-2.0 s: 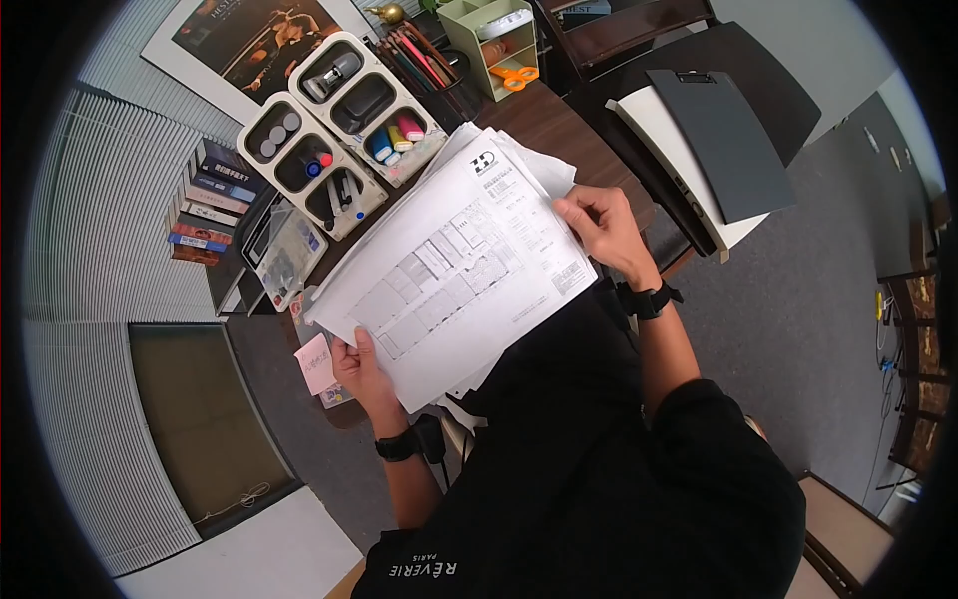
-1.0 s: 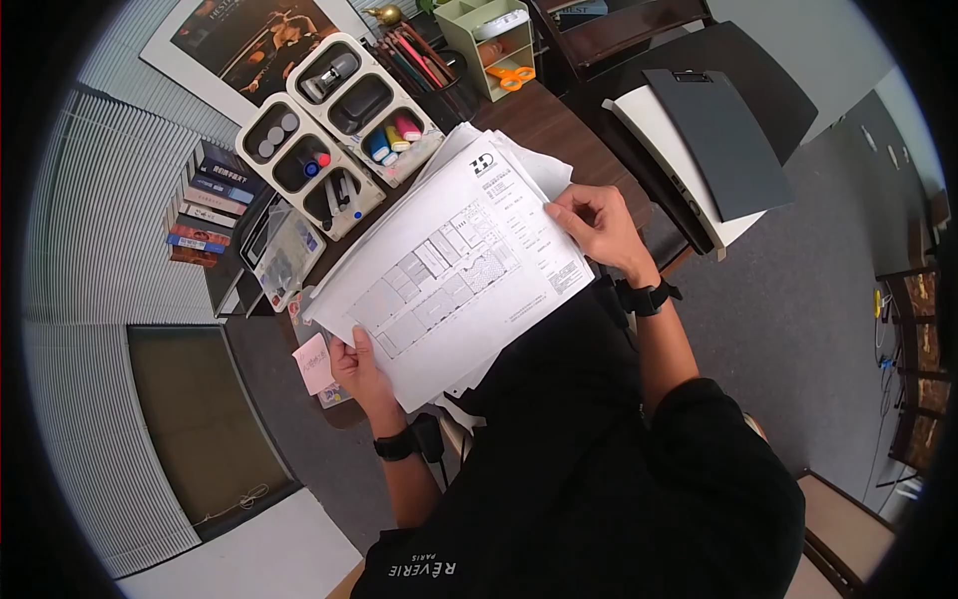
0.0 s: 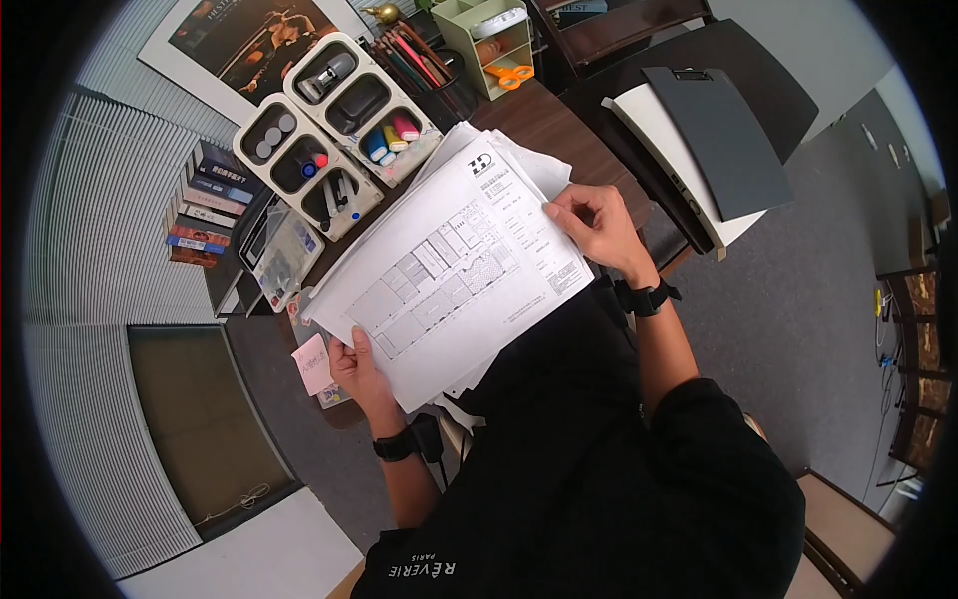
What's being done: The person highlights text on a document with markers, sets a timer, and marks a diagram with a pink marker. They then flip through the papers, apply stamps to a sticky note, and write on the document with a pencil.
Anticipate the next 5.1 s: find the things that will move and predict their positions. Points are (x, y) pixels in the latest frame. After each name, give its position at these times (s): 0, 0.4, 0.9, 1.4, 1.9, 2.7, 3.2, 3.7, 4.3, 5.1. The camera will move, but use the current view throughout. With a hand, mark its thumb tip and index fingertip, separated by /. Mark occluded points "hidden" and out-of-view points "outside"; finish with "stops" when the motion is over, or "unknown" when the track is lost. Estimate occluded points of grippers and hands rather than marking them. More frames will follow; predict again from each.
stack of floor plan papers: (446, 271) (445, 271) (446, 271) (445, 271) (446, 270) (433, 271) (434, 272) (437, 279) (440, 307) (434, 274)
left hand: (354, 331)/(349, 317) (355, 332)/(349, 317) (355, 332)/(349, 316) (354, 331)/(349, 315) (361, 329)/(353, 315) (374, 334)/(355, 322) (374, 335)/(355, 318) (364, 336)/(350, 317) (365, 338)/(354, 334) (369, 331)/(366, 328)
right hand: (547, 211)/(551, 217) (548, 211)/(552, 217) (548, 211)/(552, 216) (547, 213)/(549, 215) (546, 210)/(550, 208) (548, 225)/(554, 227) (551, 226)/(559, 230) (571, 198)/(564, 190) (585, 187)/(572, 185) (434, 97)/(457, 113)

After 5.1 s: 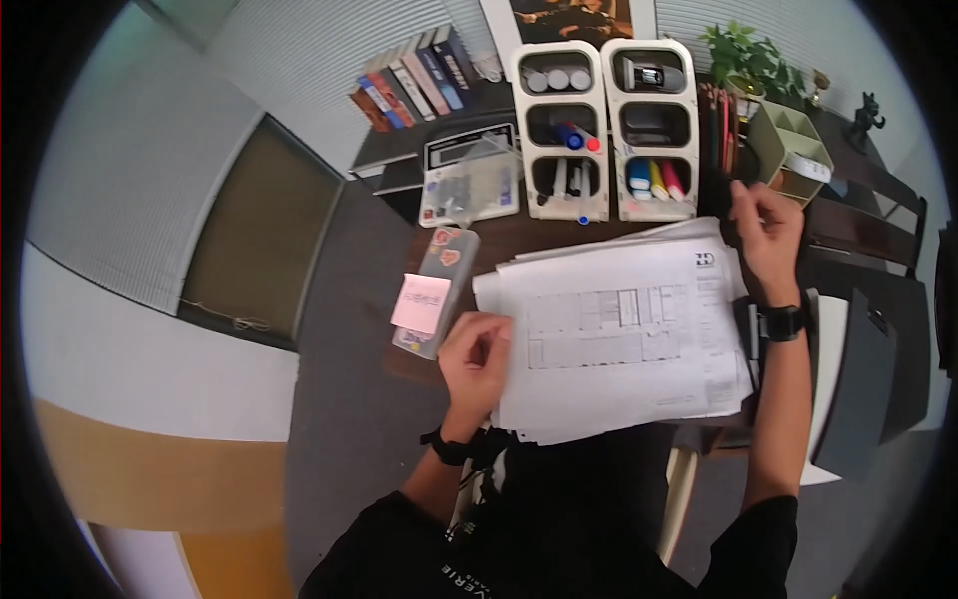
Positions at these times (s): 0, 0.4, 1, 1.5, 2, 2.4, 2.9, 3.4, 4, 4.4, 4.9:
pink sticky note: (421, 302) (420, 297) (479, 293) (656, 249) (657, 279) (654, 271) (642, 295) (654, 274) (651, 303) (652, 306) (658, 307)
left hand: (508, 327)/(508, 322) (467, 329)/(462, 310) (447, 306)/(448, 293) (637, 247)/(639, 241) (639, 272)/(638, 273) (625, 285)/(644, 275) (630, 279)/(641, 265) (637, 270)/(640, 267) (635, 278)/(629, 277) stops
right hand: (735, 187)/(738, 217) (739, 184)/(743, 213) (731, 188)/(733, 216) (679, 240)/(678, 233) (666, 266)/(671, 268) (675, 251)/(671, 248) (673, 278)/(667, 263) (664, 272)/(663, 258) (664, 285)/(663, 279) (664, 282)/(667, 275) (670, 280)/(685, 270)

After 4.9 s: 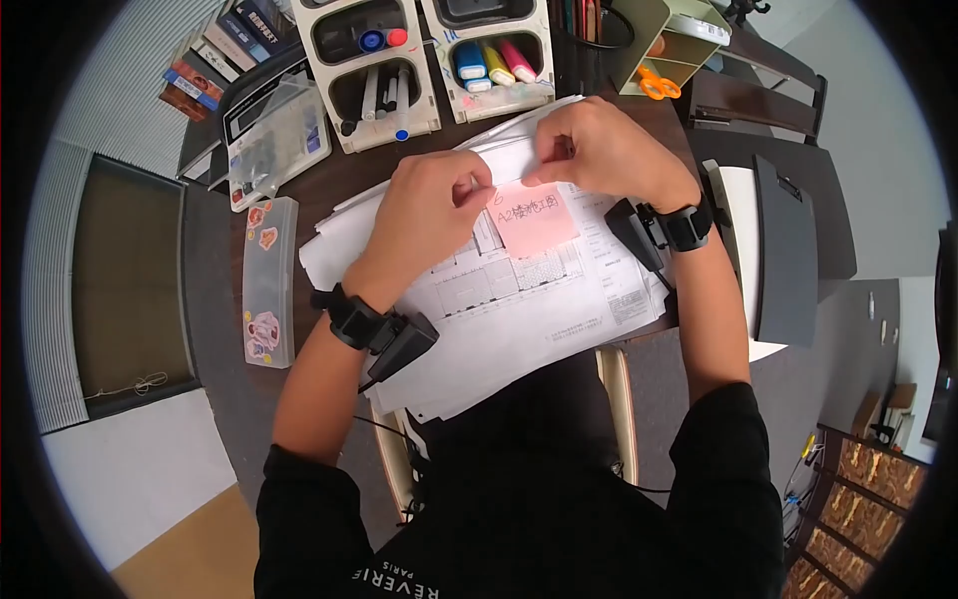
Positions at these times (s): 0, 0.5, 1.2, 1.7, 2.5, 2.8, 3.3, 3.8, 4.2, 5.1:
pink highlighter: (515, 60) (515, 60) (515, 60) (542, 42) (530, 59) (507, 62) (513, 63) stops
blue highlighter: (470, 61) (470, 61) (470, 61) (470, 61) (470, 61) (470, 61) (467, 66) (534, 106) (530, 102) (526, 107)
left hand: (487, 191)/(484, 185) (477, 204)/(498, 191) (490, 177)/(494, 172) (485, 166)/(495, 158) (479, 157)/(489, 126) (484, 164)/(493, 132) (479, 162)/(495, 142) (500, 177)/(515, 155) (500, 173)/(503, 191) (497, 173)/(500, 200)
right hand: (539, 181)/(555, 164) (546, 177)/(588, 151) (544, 97)/(543, 59) (550, 62)/(556, 45) (547, 74)/(546, 47) (510, 85)/(503, 45) (456, 89)/(472, 68) (551, 37)/(543, 64) (488, 130)/(486, 140) (492, 127)/(484, 147)

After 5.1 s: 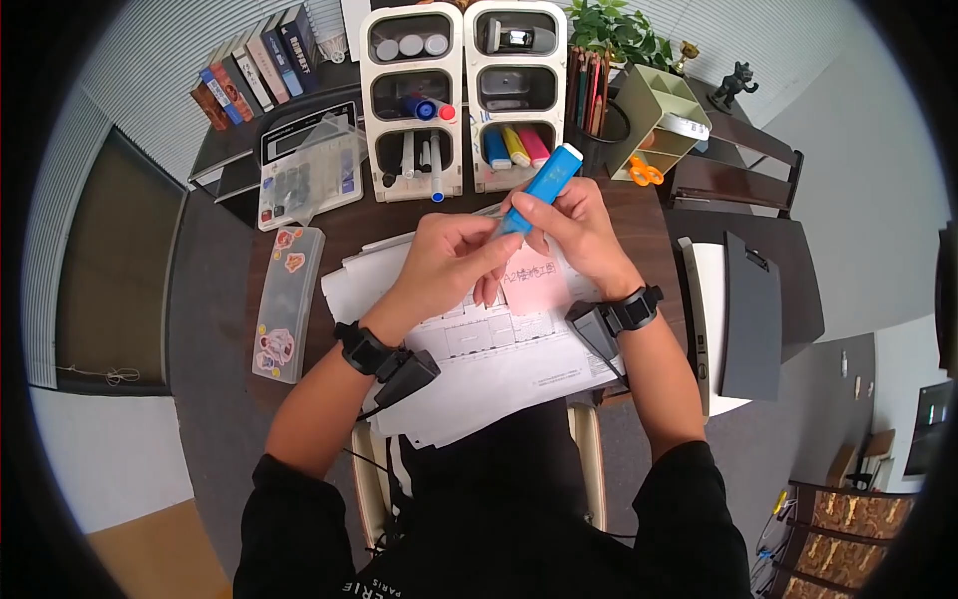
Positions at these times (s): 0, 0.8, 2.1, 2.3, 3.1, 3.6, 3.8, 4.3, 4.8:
blue highlighter: (540, 189) (535, 142) (498, 142) stops
left hand: (516, 240)/(513, 261) (517, 243)/(529, 249) (427, 61)/(453, 28) (427, 68)/(447, 26) (411, 57)/(420, 22) (410, 44)/(412, 13) (411, 53)/(421, 18) (414, 57)/(422, 13) (405, 84)/(406, 35)
right hand: (516, 203)/(506, 217) (550, 169)/(545, 135) (591, 165)/(579, 157) (592, 168)/(578, 159) (592, 169)/(578, 159) (588, 167)/(573, 159) stops

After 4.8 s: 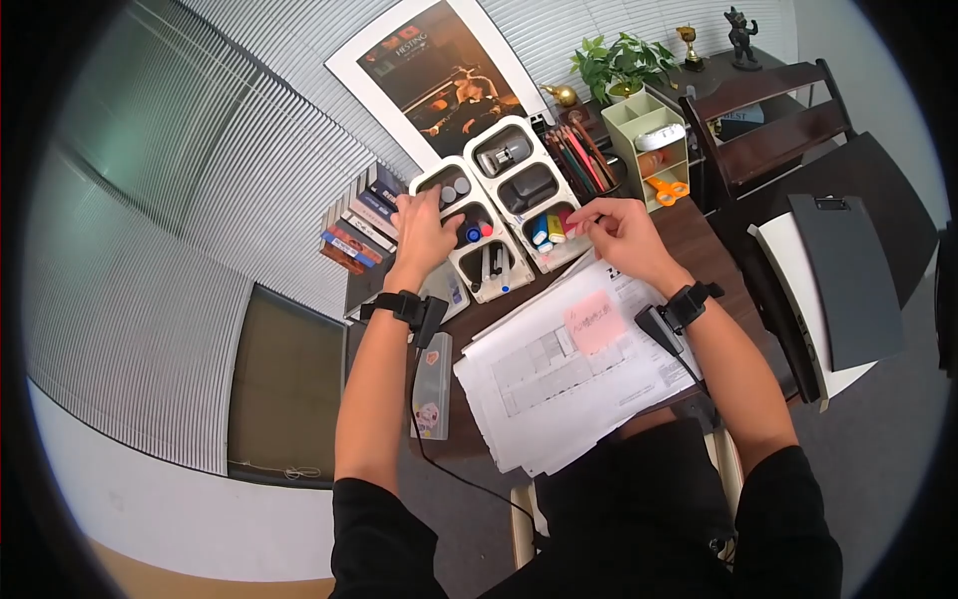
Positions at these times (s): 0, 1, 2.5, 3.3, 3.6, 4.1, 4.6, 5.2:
red stamp with gray cap: (443, 199) (445, 201) (572, 217) (574, 213) (573, 214) stops
blue stamp with gray cap: (461, 186) (461, 186) (460, 188) (463, 243) (502, 310) (509, 304) stops
left hand: (455, 221)/(438, 188) (439, 198)/(426, 185) (470, 202)/(456, 182) (449, 268)/(449, 241) (488, 329)/(499, 305) (477, 303)/(479, 285) (471, 214)/(460, 192) (472, 205)/(468, 204)
right hand: (586, 225)/(574, 225) (577, 228)/(566, 219) (568, 230)/(569, 217) (570, 229)/(572, 220) (569, 231)/(568, 220) (569, 229)/(568, 220) (570, 230)/(566, 222) (566, 236)/(566, 226)

